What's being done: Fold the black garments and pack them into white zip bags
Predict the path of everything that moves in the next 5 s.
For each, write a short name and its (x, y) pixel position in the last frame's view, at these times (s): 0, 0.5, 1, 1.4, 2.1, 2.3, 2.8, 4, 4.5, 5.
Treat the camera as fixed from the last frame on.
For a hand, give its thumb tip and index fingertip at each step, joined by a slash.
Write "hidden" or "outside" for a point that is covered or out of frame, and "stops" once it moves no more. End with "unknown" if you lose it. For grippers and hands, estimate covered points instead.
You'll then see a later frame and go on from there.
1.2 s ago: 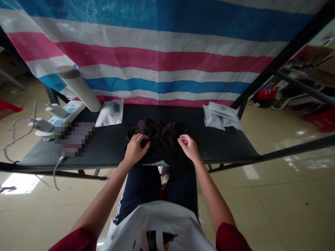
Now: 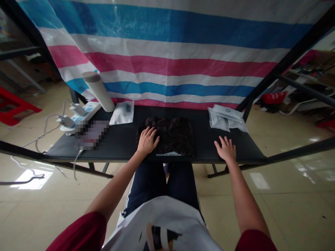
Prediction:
black garment: (167, 136) (167, 136) (167, 136) (167, 136) (166, 137) (165, 137) (169, 136) (170, 144) (170, 141) (169, 136)
left hand: (159, 138)/(158, 130) (159, 138)/(157, 133) (159, 139)/(157, 133) (158, 139)/(157, 133) (153, 135)/(152, 134) (142, 133)/(135, 131) (154, 128)/(152, 124) (152, 167)/(159, 156) (154, 160)/(158, 155) (153, 140)/(150, 140)
right hand: (216, 142)/(220, 137) (243, 143)/(253, 144) (243, 140)/(254, 141) (243, 140)/(253, 141) (243, 140)/(253, 142) (243, 140)/(253, 141) (243, 141)/(253, 142) (192, 164)/(186, 157) (193, 149)/(189, 150) (187, 139)/(189, 140)

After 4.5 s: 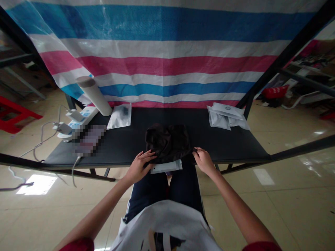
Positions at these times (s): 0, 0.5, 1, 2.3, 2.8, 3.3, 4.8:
black garment: (169, 143) (168, 138) (168, 140) (170, 143) (171, 144) (172, 144) (174, 149)
left hand: (153, 164)/(157, 159) (151, 142)/(148, 143) (155, 141)/(151, 136) (159, 139)/(156, 134) (157, 145)/(154, 143) (157, 148)/(156, 144) (158, 149)/(156, 154)
right hand: (193, 150)/(189, 151) (187, 140)/(189, 141) (182, 138)/(184, 132) (187, 135)/(187, 134) (187, 135)/(187, 134) (187, 137)/(187, 135) (195, 147)/(194, 152)

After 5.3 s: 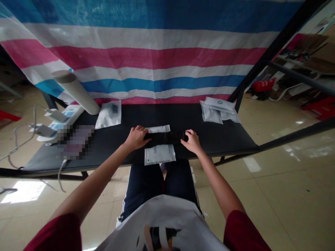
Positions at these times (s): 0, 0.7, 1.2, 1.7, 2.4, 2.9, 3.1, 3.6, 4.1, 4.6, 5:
black garment: (165, 138) (162, 142) (162, 143) (163, 140) (160, 133) (160, 132) (158, 141) (163, 143) (173, 144) (180, 139) (171, 142)
white zip bag: (159, 149) (159, 149) (159, 149) (159, 149) (159, 149) (159, 149) (159, 149) (159, 149) (156, 137) (156, 139) (155, 135)
left hand: (151, 139)/(148, 134) (168, 167)/(166, 157) (156, 168)/(167, 162) (162, 152)/(162, 146) (157, 140)/(155, 136) (152, 136)/(156, 142) (156, 136)/(158, 141) (161, 141)/(163, 143) (165, 135)/(167, 139) (168, 143)/(166, 145) (161, 138)/(162, 142)
right hand: (181, 139)/(183, 136) (162, 125)/(161, 121) (173, 140)/(166, 135) (172, 154)/(169, 143) (165, 151)/(155, 146) (166, 141)/(160, 135) (162, 153)/(155, 147) (165, 148)/(166, 139) (173, 145)/(173, 141) (184, 135)/(180, 135) (172, 139)/(169, 137)

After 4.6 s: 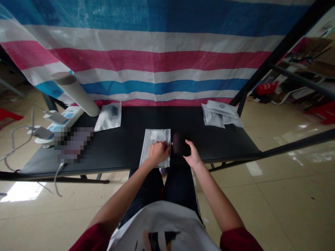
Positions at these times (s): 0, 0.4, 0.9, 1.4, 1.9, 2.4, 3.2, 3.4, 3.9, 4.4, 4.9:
black garment: (181, 144) (171, 148) (171, 149) hidden hidden hidden hidden hidden hidden hidden hidden
white zip bag: (156, 145) (154, 141) (156, 148) (159, 146) (160, 145) (159, 144) (173, 157) (208, 150) (242, 143) stops
white zip bag: (109, 117) (109, 117) (109, 117) (109, 117) (109, 117) (109, 117) (109, 117) (109, 117) (111, 114) (126, 121) (153, 153)
left hand: (169, 148)/(166, 149) (162, 143)/(162, 147) (168, 145)/(169, 150) (172, 146)/(172, 148) (173, 165)/(171, 151) (171, 160)/(172, 159) (183, 179)/(182, 178) (173, 174)/(173, 171) (119, 114)/(110, 106) (134, 130)/(128, 118) (161, 134)/(156, 128)
right hand: (185, 140)/(181, 140) (172, 144)/(170, 142) (167, 141)/(169, 147) (164, 147)/(165, 149) (174, 153)/(176, 153) (170, 156)/(175, 156) (183, 160)/(184, 163) (216, 153)/(215, 155) (227, 153)/(226, 151) (209, 163)/(205, 161) (168, 135)/(167, 138)

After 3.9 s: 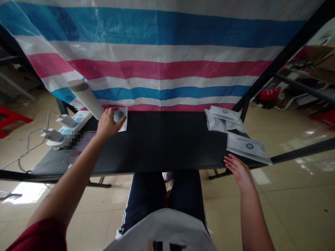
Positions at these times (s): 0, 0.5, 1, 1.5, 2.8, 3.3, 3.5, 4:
black garment: hidden hidden hidden hidden hidden (186, 145) (180, 146) (166, 146)
white zip bag: (118, 119) (131, 125) (157, 157) (158, 155) (164, 153) (166, 154) (167, 153) (169, 162)
left hand: (126, 118)/(118, 110) (139, 134)/(133, 123) (165, 138)/(161, 132) (167, 134)/(167, 136) (164, 146)/(163, 137) (170, 149)/(167, 139) (163, 142)/(164, 136) (155, 151)/(149, 140)
right hand: (231, 158)/(230, 156) (214, 168)/(209, 166) (172, 139)/(172, 142) (169, 141)/(169, 145) (165, 149)/(166, 150) (193, 145)/(195, 148) (185, 144)/(187, 146) (181, 148)/(182, 144)

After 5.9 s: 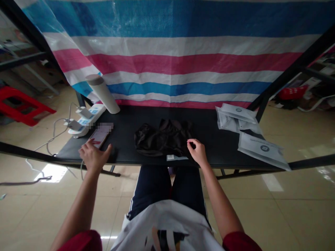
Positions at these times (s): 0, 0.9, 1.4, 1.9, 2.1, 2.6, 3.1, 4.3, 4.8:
black garment: (164, 138) (165, 138) (164, 139) (165, 139) (165, 139) (166, 139) (178, 141) (176, 140) (176, 139)
left hand: (112, 145)/(95, 140) (99, 148)/(79, 141) (99, 148)/(79, 141) (98, 147)/(80, 143) (112, 142)/(103, 139) (144, 136)/(141, 135) (169, 138)/(170, 135) (158, 145)/(157, 148) (161, 138)/(155, 138)
right hand: (189, 143)/(186, 143) (188, 144)/(186, 143) (188, 144)/(186, 143) (188, 144)/(186, 144) (189, 143)/(187, 144) (190, 143)/(187, 143) (194, 141)/(191, 141) (194, 152)/(200, 160) (193, 141)/(195, 145)

